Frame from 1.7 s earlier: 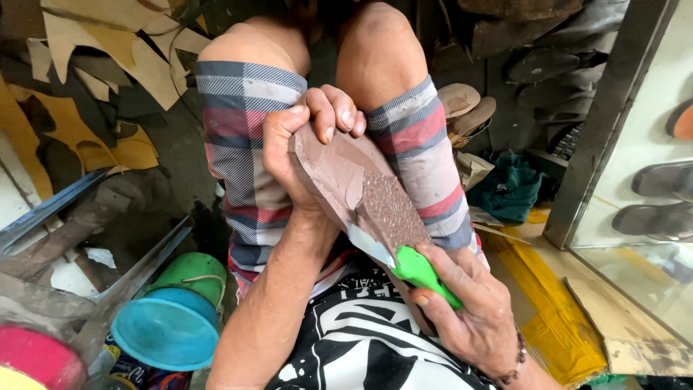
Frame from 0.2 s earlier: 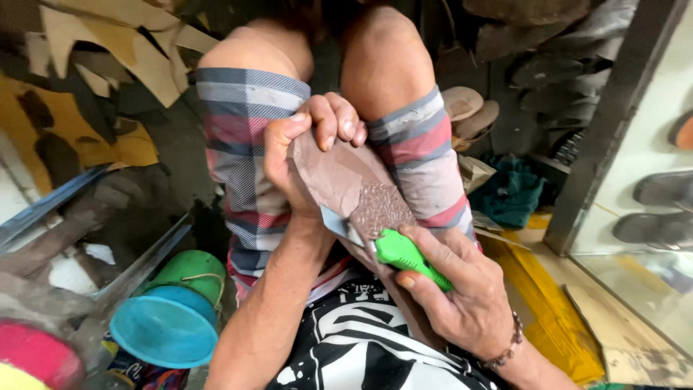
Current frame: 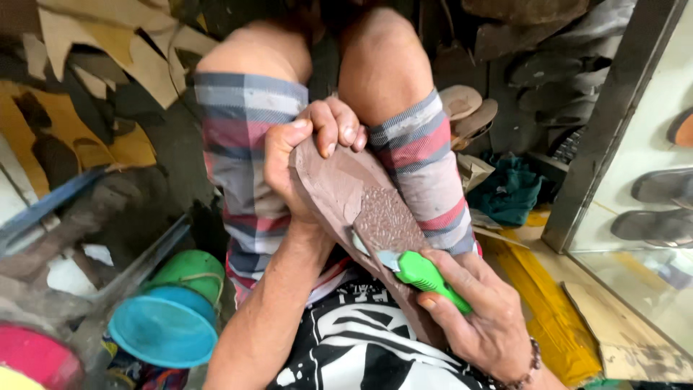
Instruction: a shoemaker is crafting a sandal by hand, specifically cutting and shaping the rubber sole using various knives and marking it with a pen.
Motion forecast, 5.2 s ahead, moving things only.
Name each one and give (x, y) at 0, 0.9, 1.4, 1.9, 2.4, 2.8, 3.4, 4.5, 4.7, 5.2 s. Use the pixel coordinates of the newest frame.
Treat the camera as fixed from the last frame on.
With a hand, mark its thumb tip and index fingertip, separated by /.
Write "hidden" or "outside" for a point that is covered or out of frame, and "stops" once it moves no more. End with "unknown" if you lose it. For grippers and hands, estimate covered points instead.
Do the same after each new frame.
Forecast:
brown rubber sole with shaved tread: (374, 222) (374, 217) (389, 238) (389, 222) (373, 159) (333, 206) (343, 275) (355, 226) (376, 233) (366, 217)
green utility knife: (417, 271) (395, 245) (487, 225) (524, 192) (483, 151) (449, 145) (391, 175) (562, 108) (586, 89) (571, 90)
left hand: (304, 129)/(324, 155) (307, 127)/(325, 153) (300, 123)/(323, 151) (250, 129)/(310, 100) (335, 200)/(338, 138) (306, 204)/(291, 145) (289, 248)/(262, 188) (267, 260)/(245, 211) (297, 273)/(286, 237) (254, 241)/(274, 226)
right hand: (425, 297)/(426, 250) (412, 270)/(411, 221) (487, 262)/(469, 218) (454, 255)/(467, 223) (404, 211)/(434, 174) (393, 220)/(418, 173) (378, 224)/(389, 194) (510, 152)/(516, 126) (531, 121)/(533, 103) (532, 118)/(527, 106)

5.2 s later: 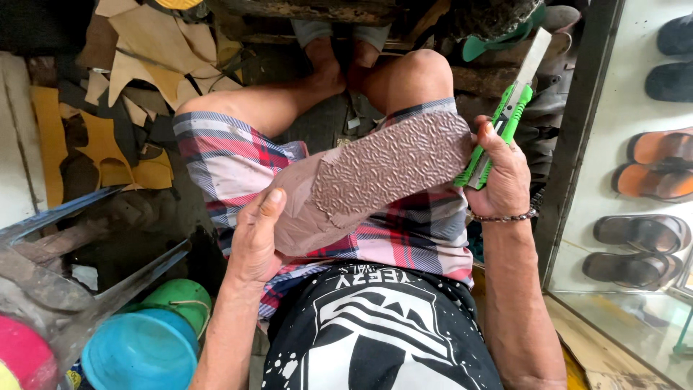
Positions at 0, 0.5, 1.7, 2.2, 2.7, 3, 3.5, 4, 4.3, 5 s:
brown rubber sole with shaved tread: (370, 179) (359, 168) (331, 93) outside outside stops
plain brown rubber sole: hidden hidden hidden hidden outside outside outside outside outside (171, 153)
green utility knife: (511, 108) (496, 108) (491, 106) (496, 98) (489, 96) (495, 98) (491, 89) outside outside outside
left hand: (285, 189)/(300, 182) (278, 184)/(291, 176) (228, 114)/(246, 104) outside outside outside outside outside outside (210, 242)/(199, 260)
right hand: (488, 128)/(485, 122) (462, 131)/(468, 119) (451, 134)/(462, 121) (453, 130)/(461, 120) (451, 130)/(457, 119) (455, 130)/(462, 119) (457, 122)/(457, 114) outside outside outside

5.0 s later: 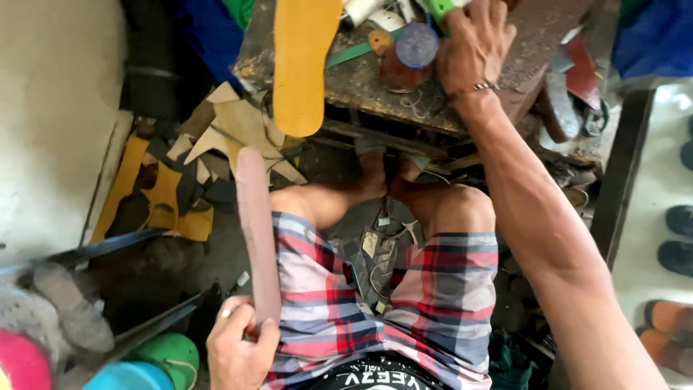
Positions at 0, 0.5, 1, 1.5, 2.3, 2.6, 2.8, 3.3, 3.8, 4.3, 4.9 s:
brown rubber sole with shaved tread: (538, 43) (538, 43) (538, 43) (538, 43) (538, 43) (520, 82) (513, 88) (511, 140) (409, 273) (425, 364) (430, 325)
plain brown rubber sole: (258, 238) (274, 234) (263, 237) (247, 241) (287, 254) (357, 254) (370, 237) (322, 63) (327, 99) (321, 115) (321, 115)
green utility knife: (439, 9) (454, 21) (476, 31) (476, 37) (476, 48) (476, 48) (476, 48) hidden hidden hidden hidden
blue ballpoint pen: hidden hidden hidden hidden (559, 124) (564, 138) (573, 143) (623, 264) (620, 332) outside outside
left hand: (264, 322)/(251, 338) (278, 324)/(263, 344) (270, 324)/(258, 312) (260, 310)/(248, 304) (282, 302)/(282, 278) (341, 296)/(338, 298) (343, 279)/(336, 287) (304, 84)/(301, 101) (306, 128)/(295, 110) (447, 310)/(451, 267) (423, 304)/(397, 248)
right hand: (452, 36)/(450, 20) (444, 64)/(450, 42) (452, 63)/(456, 51) (435, 40)/(447, 45) (520, 123)/(522, 128) (510, 128)/(537, 133) (506, 134)/(536, 128) (514, 237)/(521, 221) (490, 269)/(492, 260) (484, 284)/(485, 261) (492, 335)/(478, 320)

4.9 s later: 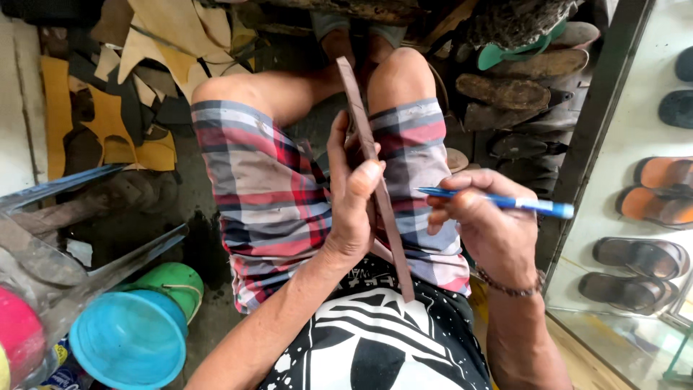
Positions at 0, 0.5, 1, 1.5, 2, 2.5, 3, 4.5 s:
brown rubber sole with shaved tread: (377, 182) (386, 190) (389, 190) (387, 187) (385, 186) (383, 182) (385, 99) outside
blue ballpoint pen: (498, 202) (480, 220) (481, 216) (480, 212) (475, 216) (505, 209) (490, 165) (486, 162)
left hand: (374, 165)/(345, 111) (391, 171)/(356, 123) (393, 170)/(357, 122) (393, 166)/(357, 120) (390, 165)/(354, 121) (382, 160)/(354, 120) (356, 40)/(415, 59) outside
right hand: (459, 191)/(445, 180) (428, 218)/(429, 205) (428, 207)/(427, 193) (424, 201)/(423, 189) (418, 204)/(417, 194) (455, 194)/(453, 191) (461, 145)/(460, 145) (453, 145)/(450, 148)

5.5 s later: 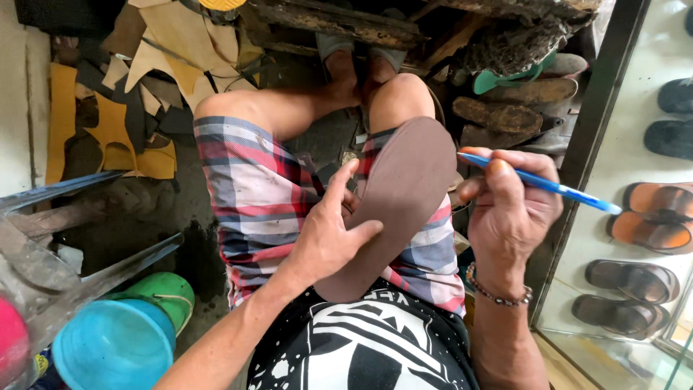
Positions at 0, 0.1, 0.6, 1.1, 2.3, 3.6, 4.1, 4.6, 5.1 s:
plain brown rubber sole: (392, 208) (391, 209) (390, 178) (400, 184) (399, 222) (404, 231) (411, 224) stops
blue ballpoint pen: (538, 182) (514, 175) (477, 141) (481, 150) (581, 179) (535, 210) (508, 224) stops
left hand: (382, 228)/(358, 162) (378, 221)/(369, 170) (396, 194)/(388, 161) (430, 110)/(451, 70) (314, 237)/(312, 236) (420, 185)/(394, 153) (418, 178)/(395, 145) (417, 178)/(396, 144) (426, 177)/(401, 142)
right hand: (499, 161)/(500, 161) (482, 159)/(483, 157) (464, 133)/(458, 127) (469, 144)/(462, 139) (551, 161)/(551, 160) (493, 200)/(495, 193) (460, 218)/(461, 209) (452, 216)/(452, 207) (452, 210)/(452, 201)

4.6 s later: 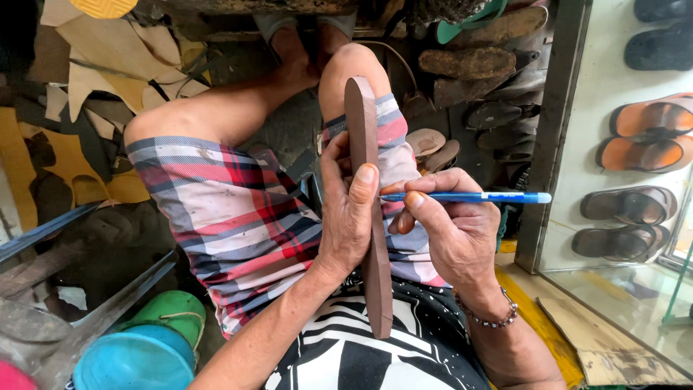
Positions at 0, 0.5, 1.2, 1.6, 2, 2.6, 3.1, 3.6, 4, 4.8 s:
plain brown rubber sole: (372, 211) (372, 209) (370, 206) (351, 185) (331, 172) (329, 182) (324, 175) (318, 166) (315, 161) (317, 175)
blue ballpoint pen: (466, 197) (465, 193) (470, 237) (461, 241) (451, 241) (433, 229) (431, 234) (437, 238) (438, 243) (427, 260)
left hand: (365, 166)/(342, 129) (373, 164)/(346, 126) (366, 165)/(344, 129) (341, 149)/(321, 117) (312, 134)/(289, 108) (307, 143)/(301, 118) (300, 136)/(293, 119) (288, 126)/(289, 116) (282, 119)/(293, 117) (305, 162)/(306, 134)
right hand: (409, 199)/(409, 188) (408, 193)/(408, 182) (411, 233)/(410, 226) (405, 236)/(404, 232) (394, 238)/(394, 236) (377, 228)/(375, 231) (375, 233)/(373, 231) (380, 234)/(380, 235) (382, 244)/(382, 240) (368, 260)/(366, 251)

